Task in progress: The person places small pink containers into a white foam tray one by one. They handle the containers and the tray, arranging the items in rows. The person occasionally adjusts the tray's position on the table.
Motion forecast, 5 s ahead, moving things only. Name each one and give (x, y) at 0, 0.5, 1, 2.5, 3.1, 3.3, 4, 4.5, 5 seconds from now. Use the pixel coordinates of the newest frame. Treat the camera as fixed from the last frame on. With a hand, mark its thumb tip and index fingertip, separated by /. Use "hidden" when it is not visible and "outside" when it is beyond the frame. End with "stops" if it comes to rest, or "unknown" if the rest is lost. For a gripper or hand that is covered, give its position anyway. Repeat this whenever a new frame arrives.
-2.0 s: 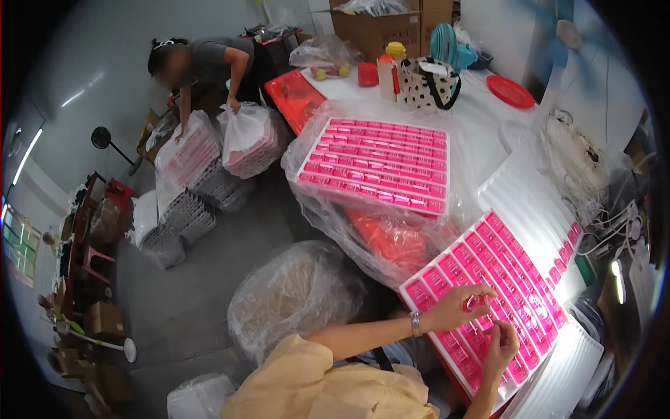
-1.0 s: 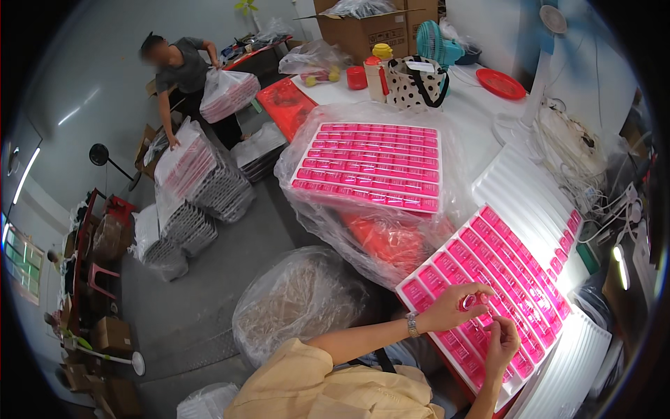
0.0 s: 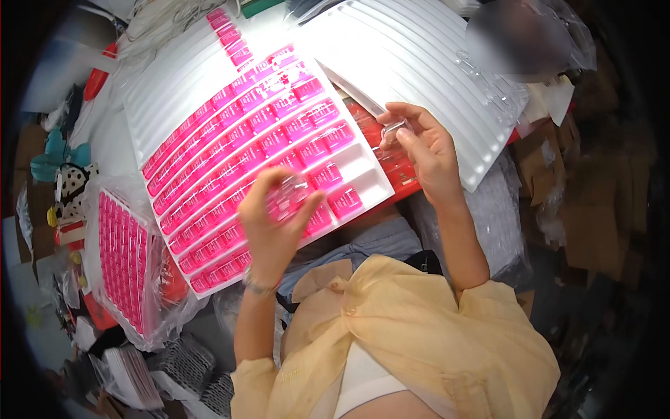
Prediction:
bunch of small pink containers: (288, 196) (305, 157) (194, 82) (218, 75) stops
bunch of small pink containers: hidden hidden hidden hidden (309, 116) (324, 120) (338, 132) (296, 80) (268, 102)
left hand: (318, 194)/(296, 170) (345, 168)/(322, 144) (210, 86)/(197, 79) (315, 108)/(300, 92) (333, 121)/(326, 84) (326, 122)/(319, 101) (366, 131)/(342, 94) (297, 87)/(289, 68) (287, 104)/(270, 80)
right hand: (399, 123)/(389, 109) (350, 148)/(346, 121) (435, 104)/(427, 101) (481, 70)/(483, 62) (331, 107)/(323, 90) (441, 53)/(446, 37) (349, 97)/(353, 86) (460, 64)/(463, 55) (288, 84)/(302, 42)

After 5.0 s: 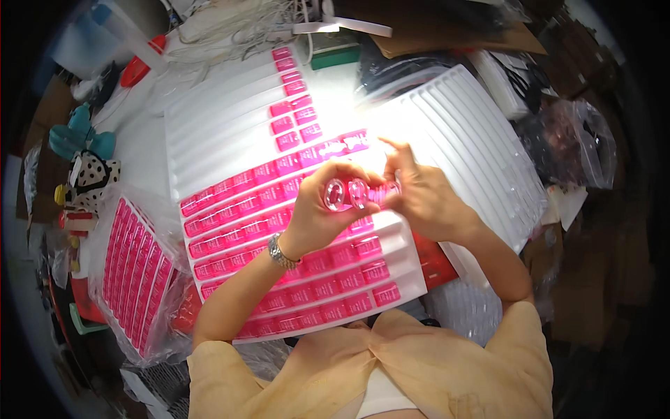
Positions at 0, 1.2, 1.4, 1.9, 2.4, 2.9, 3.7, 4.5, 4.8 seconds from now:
small pink container: hidden (231, 166) (225, 173) hidden hidden hidden (266, 59) stops
bunch of small pink containers: (354, 194) (273, 84) stops
small pink container: hidden hidden hidden hidden hidden hidden (392, 205) (371, 172) (351, 146)
left hand: (369, 198)/(361, 172) (248, 109)/(225, 118) (234, 158)/(216, 162) (393, 172)/(374, 168) (365, 161)/(365, 141) (346, 159)/(350, 133) (276, 61)/(269, 52) (366, 191)/(363, 171) (354, 160)/(349, 142)
right hand: (388, 194)/(397, 141) (446, 170)/(443, 174) (489, 157)/(491, 148) (515, 164)/(521, 157) (454, 144)/(446, 144) (352, 120)/(366, 106) (530, 168)/(535, 159) (437, 191)/(436, 160) (510, 178)/(516, 166)

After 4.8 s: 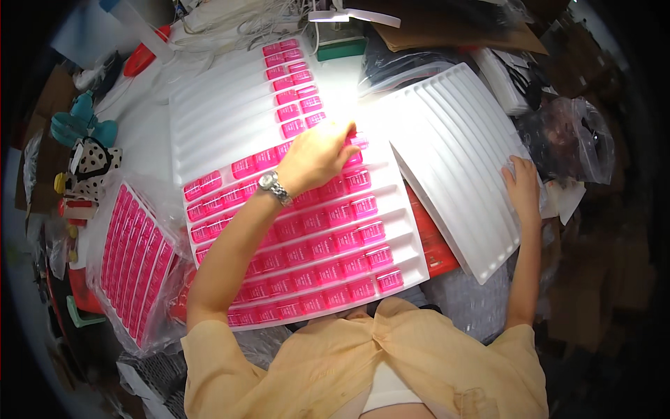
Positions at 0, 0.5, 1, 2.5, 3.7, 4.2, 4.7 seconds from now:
small pink container: (351, 136) (362, 125) (356, 129) stops
small pink container: hidden hidden (327, 136) (366, 151) (334, 136) stops
small pink container: hidden hidden hidden (309, 142) (298, 141) (325, 144) (307, 142)
left hand: (355, 147)/(350, 131) (356, 131)/(351, 118) (326, 143)/(320, 131) (358, 159)/(352, 149) (302, 148)/(298, 124) (331, 158)/(319, 134) (311, 152)/(306, 132)
right hand: (507, 169)/(512, 158) (482, 135)/(484, 128) (404, 122)/(400, 110) (397, 147)/(408, 148) (465, 147)/(464, 139) (384, 122)/(364, 127) (518, 164)/(526, 158)

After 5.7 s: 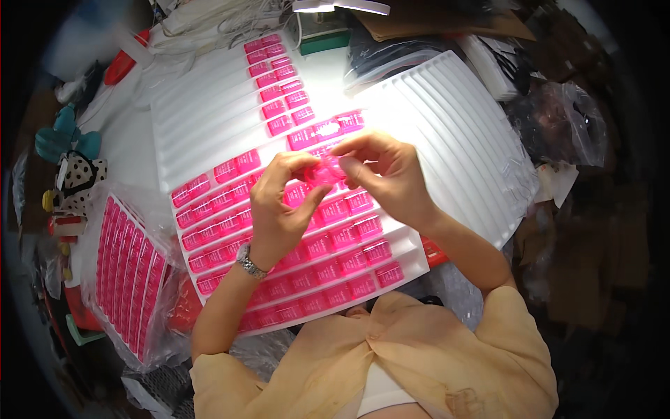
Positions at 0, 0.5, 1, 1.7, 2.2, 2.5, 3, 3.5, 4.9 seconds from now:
small pink container: (326, 170) (276, 149) stops
small pink container: (247, 161) (269, 169) (286, 175) (244, 157) stops
small pink container: (225, 171) (225, 171) (225, 171) (229, 169) (269, 189) (231, 169) (225, 169) stops
left hand: (323, 184)/(312, 160) (269, 155)/(265, 134) (284, 189)/(268, 166) (226, 179)/(221, 159) (257, 206)/(257, 181) (230, 177)/(225, 161) (220, 201)/(212, 179) (205, 188)/(201, 170) (197, 192)/(188, 181)
right hand: (346, 166)/(335, 153) (508, 166)/(510, 152) (305, 157)/(299, 150) (495, 157)/(497, 146) (317, 219)/(306, 176) (507, 164)/(516, 156) (281, 169)/(272, 132) (501, 127)/(509, 116) (273, 128)/(274, 153)

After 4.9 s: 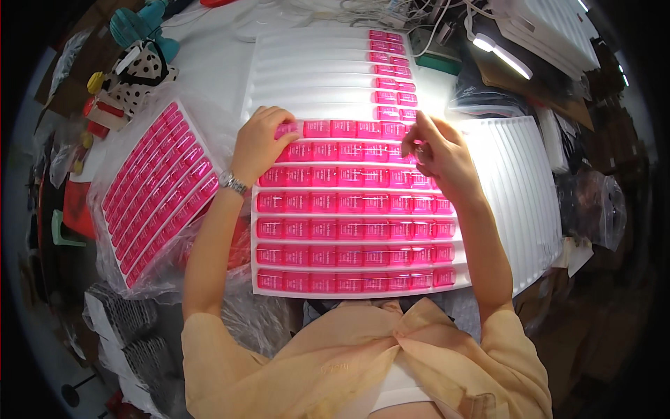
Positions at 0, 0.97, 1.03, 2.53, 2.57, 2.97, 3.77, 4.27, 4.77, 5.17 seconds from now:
small pink container: hidden (441, 152) (445, 153) hidden hidden (456, 160) stops
small pink container: hidden hidden hidden (451, 172) (459, 172) (427, 151) (444, 158) stops
small pink container: hidden hidden hidden hidden hidden hidden (415, 161) (399, 158) (424, 154) (417, 154)
left hand: (294, 135)/(290, 119) (443, 161)/(447, 145) (447, 162)/(453, 144) (447, 184)/(446, 161) (453, 185)/(451, 162) (420, 159)/(421, 143) (422, 171)/(420, 150) (413, 174)/(409, 154) (426, 168)/(420, 153) (425, 161)/(416, 150)
right hand: (423, 113)/(410, 132) (459, 150)/(452, 153) (463, 150)/(455, 153) (489, 168)/(487, 155) (486, 169)/(487, 155) (543, 239)/(559, 233) (477, 149)/(473, 162) (413, 138)/(423, 146) (426, 116)/(423, 134) (441, 152)/(438, 152)

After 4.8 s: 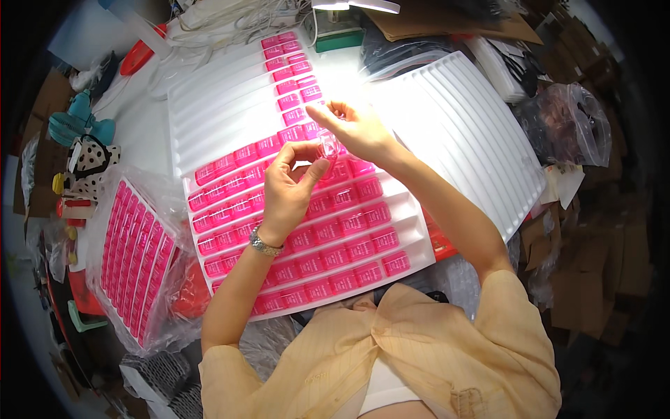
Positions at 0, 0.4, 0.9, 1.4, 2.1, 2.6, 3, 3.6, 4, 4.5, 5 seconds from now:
small pink container: hidden hidden (277, 166) (286, 163) (297, 159) stops
small pink container: hidden hidden hidden hidden (269, 181) (256, 174) (275, 167) stops
small pink container: hidden hidden hidden hidden hidden hidden (231, 184) (251, 177) stops
left hand: (329, 162)/(321, 149) (326, 155)/(318, 146) (287, 165)/(280, 142) (300, 170)/(292, 153) (281, 195)/(272, 168) (266, 181)/(258, 161) (245, 184)/(237, 164) (256, 180)/(249, 161) (232, 193)/(222, 175) (236, 192)/(222, 177) (232, 190)/(224, 172)
right hand: (308, 111)/(321, 127) (335, 141)/(338, 139) (392, 115)/(382, 113) (335, 123)/(338, 123) (315, 191)/(328, 183) (347, 90)/(339, 111) (335, 128)/(324, 115) (371, 93)/(351, 88) (290, 146)/(283, 134) (510, 128)/(520, 120) (529, 155)/(533, 152)

